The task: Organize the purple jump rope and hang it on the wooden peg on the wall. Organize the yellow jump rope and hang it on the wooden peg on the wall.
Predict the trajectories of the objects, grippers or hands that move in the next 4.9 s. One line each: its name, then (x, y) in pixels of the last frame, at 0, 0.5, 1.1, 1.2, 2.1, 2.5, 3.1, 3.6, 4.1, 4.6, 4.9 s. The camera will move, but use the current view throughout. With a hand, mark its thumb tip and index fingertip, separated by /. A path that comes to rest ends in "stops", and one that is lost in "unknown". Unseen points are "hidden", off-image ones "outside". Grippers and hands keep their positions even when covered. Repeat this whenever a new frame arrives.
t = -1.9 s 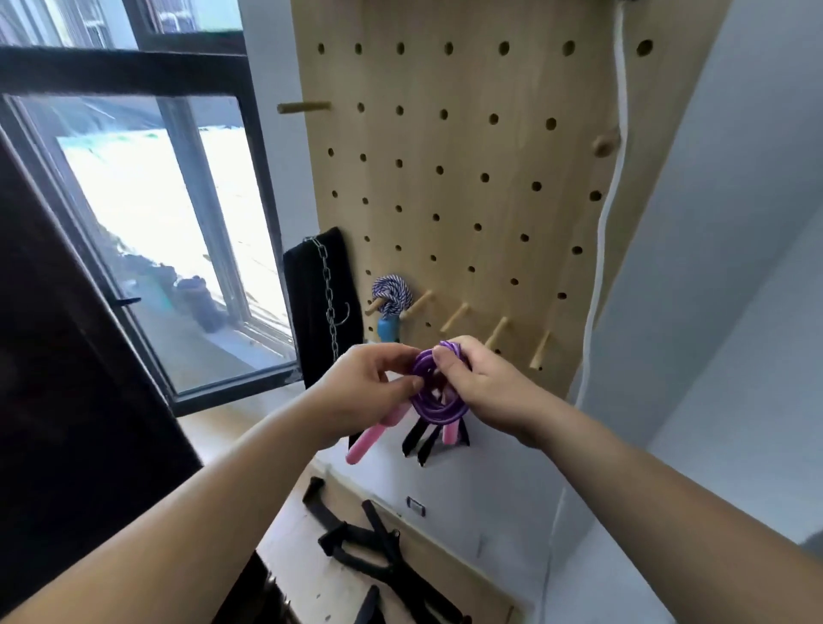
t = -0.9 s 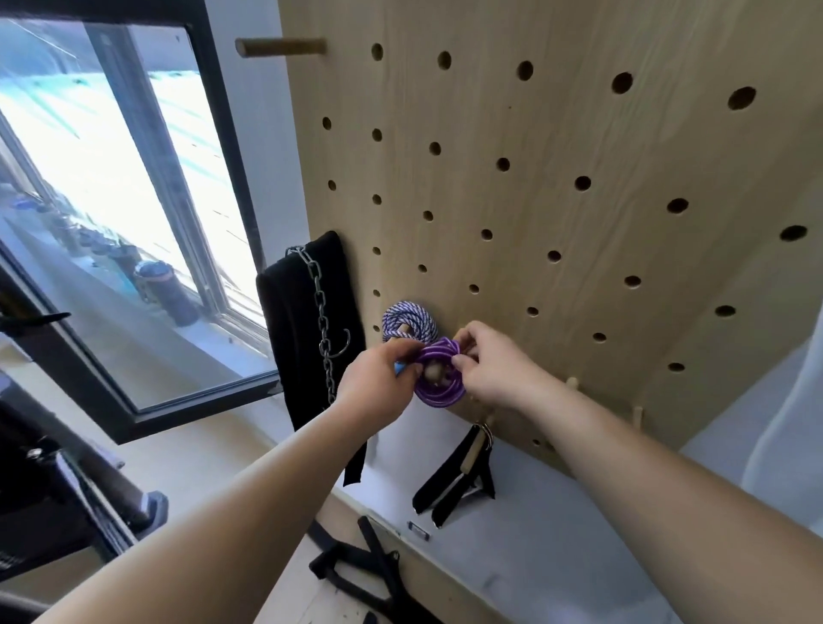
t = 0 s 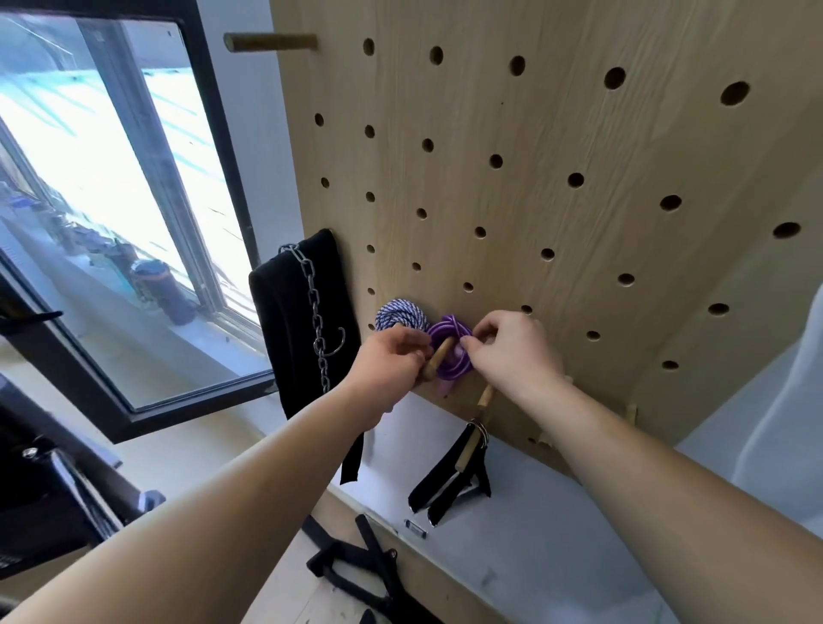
left hand: (413, 358)/(429, 347) (383, 442)/(400, 431) outside outside unknown
right hand: (462, 336)/(473, 342) (436, 421)/(449, 446) outside outside unknown

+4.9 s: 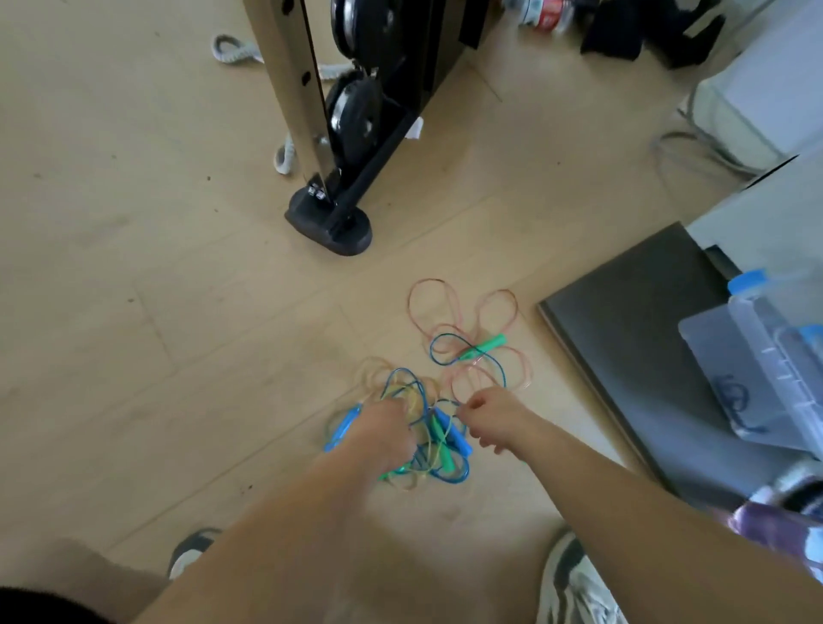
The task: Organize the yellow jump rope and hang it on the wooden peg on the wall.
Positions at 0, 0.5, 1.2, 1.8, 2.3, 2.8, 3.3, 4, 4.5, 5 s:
yellow jump rope with blue handles: (409, 418) (404, 417) (428, 389) (717, 217) (664, 268) (731, 327) (601, 235) (639, 346) (597, 291) (661, 324)
left hand: (398, 428)/(401, 422) (404, 422)/(410, 427) (441, 416)/(433, 408) outside/(795, 215) (736, 166)/(690, 268) (733, 328)/(753, 364) (692, 130)/(655, 217) (689, 202)/(735, 243) (597, 279)/(588, 304) (635, 265)/(650, 307)
right hand: (459, 410)/(465, 422) (443, 421)/(446, 414) (434, 371)/(427, 372) (646, 360)/(599, 346) (663, 285)/(619, 319) (759, 237)/(667, 319) (701, 275)/(651, 307) (661, 353)/(567, 340) (711, 218)/(641, 288) outside/(720, 240)

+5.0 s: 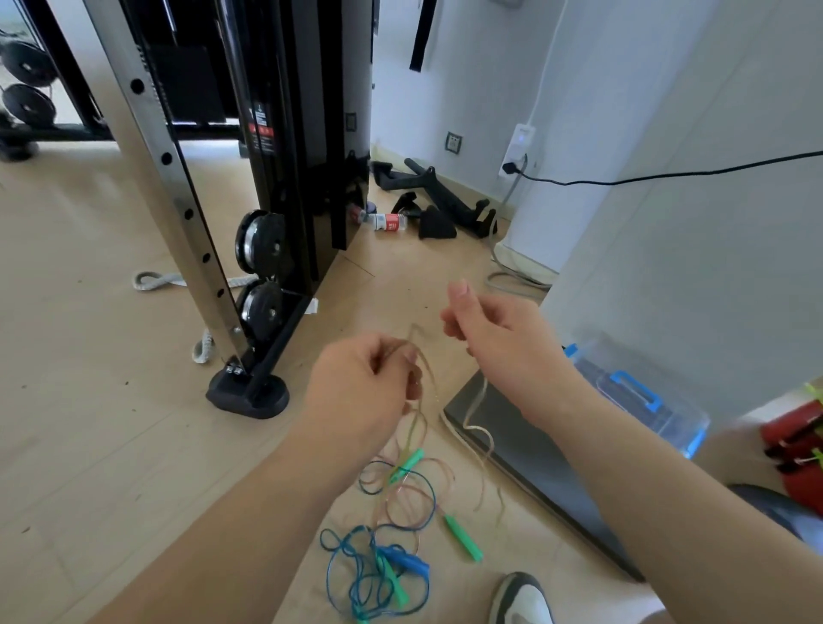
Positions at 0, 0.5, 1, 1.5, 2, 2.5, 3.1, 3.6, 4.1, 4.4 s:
yellow jump rope with blue handles: (427, 373) (435, 393) (431, 369) (439, 390) (431, 390) (384, 402) (420, 389) (381, 417) (408, 443) (413, 415)
left hand: (406, 349)/(420, 367) (399, 346)/(410, 342) (425, 331)/(437, 350) (441, 359)/(442, 371) (429, 350)/(442, 367) (395, 315)/(402, 337) (414, 360)/(425, 367) (394, 333)/(394, 355) (390, 421)/(372, 390) (396, 408)/(405, 399)
right hand: (454, 281)/(443, 330) (446, 350)/(430, 367) (444, 345)/(436, 375) (458, 317)/(446, 333) (473, 302)/(457, 331) (421, 394)/(413, 417) (450, 285)/(429, 334) (398, 405)/(360, 375) (411, 385)/(383, 389) (421, 358)/(391, 350)

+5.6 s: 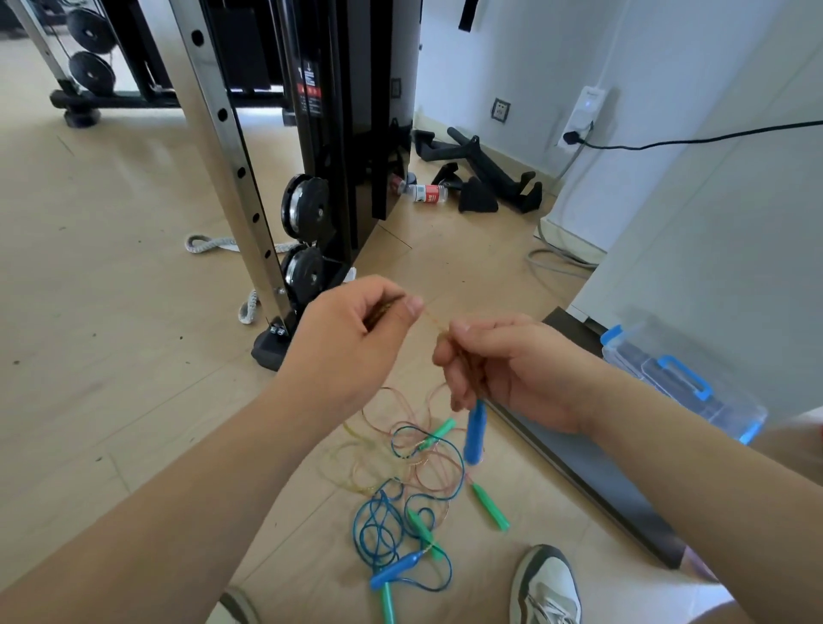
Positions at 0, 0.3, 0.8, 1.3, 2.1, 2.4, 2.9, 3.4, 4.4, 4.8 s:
yellow jump rope with blue handles: (453, 367) (467, 360) (457, 358) (473, 349) (473, 346) (457, 352) (474, 349) (445, 360) (447, 366) (459, 336)
left hand: (417, 299)/(413, 324) (436, 365)/(427, 395) (421, 307)/(411, 326) (481, 412)/(459, 437) (485, 420)/(471, 443) (432, 308)/(416, 327) (483, 417)/(469, 439) (413, 325)/(408, 358) (420, 319)/(398, 329) (454, 414)/(456, 443)
right hand: (450, 330)/(440, 363) (470, 288)/(451, 306) (445, 325)/(434, 355) (468, 303)/(449, 315) (471, 302)/(456, 314) (443, 319)/(433, 351) (463, 309)/(451, 326) (438, 314)/(429, 334) (427, 317)/(426, 359) (455, 303)/(438, 312)

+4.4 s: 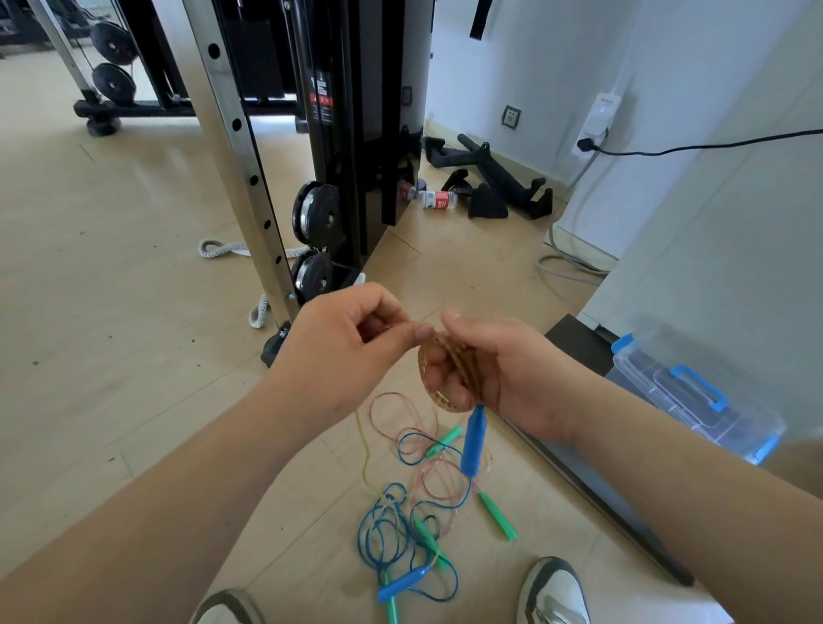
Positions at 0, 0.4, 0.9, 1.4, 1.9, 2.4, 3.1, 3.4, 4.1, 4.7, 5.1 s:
yellow jump rope with blue handles: (453, 373) (465, 343) (454, 378) (455, 394) (483, 351) (443, 377) (461, 384) (467, 360) (453, 372) (470, 351) (477, 368)
left hand: (426, 326)/(404, 336) (460, 422)/(461, 451) (445, 340)/(443, 356) (427, 339)/(417, 338) (485, 437)/(447, 459) (419, 324)/(416, 346) (416, 346)/(425, 350) (421, 355)/(439, 356) (433, 321)/(434, 334) (428, 379)/(429, 387) (460, 346)/(452, 367)
right hand: (433, 324)/(432, 366) (462, 310)/(444, 319) (442, 331)/(424, 365) (427, 385)/(437, 393) (461, 317)/(457, 331) (425, 370)/(429, 379) (431, 360)/(430, 385) (454, 311)/(448, 335) (444, 334)/(437, 365) (466, 301)/(452, 322) (455, 329)/(450, 366)

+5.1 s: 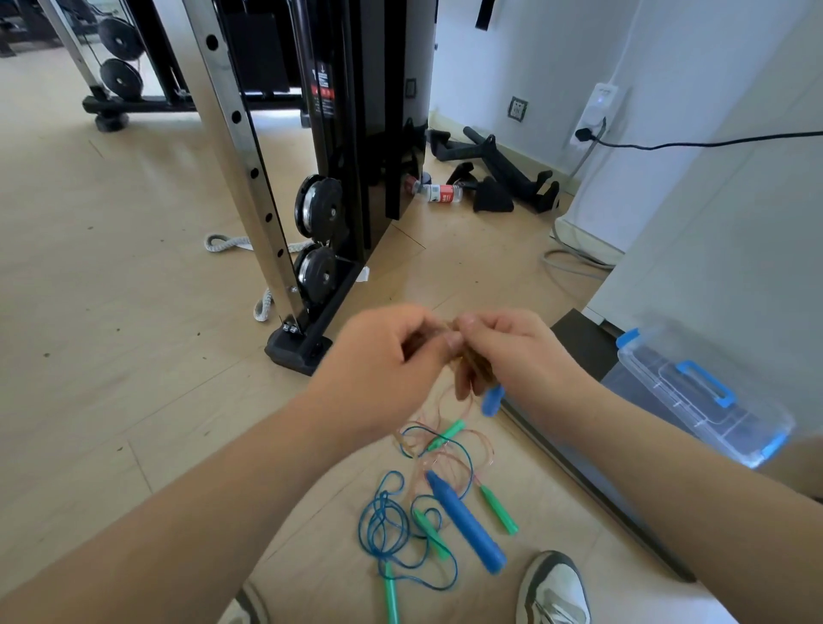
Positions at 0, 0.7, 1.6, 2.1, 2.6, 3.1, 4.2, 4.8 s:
yellow jump rope with blue handles: (473, 360) (474, 313) (437, 371) (433, 360) (420, 350) (411, 342) (408, 344) (416, 341)
left hand: (456, 337)/(448, 359) (473, 381)/(458, 402) (354, 297)/(361, 260) (438, 364)/(437, 346) (402, 349)/(406, 346) (410, 307)/(411, 328) (397, 311)/(396, 342) (407, 311)/(396, 344)
right hand: (452, 320)/(447, 358) (455, 283)/(447, 302) (430, 359)/(407, 353) (431, 341)/(423, 344) (439, 325)/(421, 346) (442, 337)/(428, 349) (441, 384)/(403, 363) (446, 380)/(411, 362)

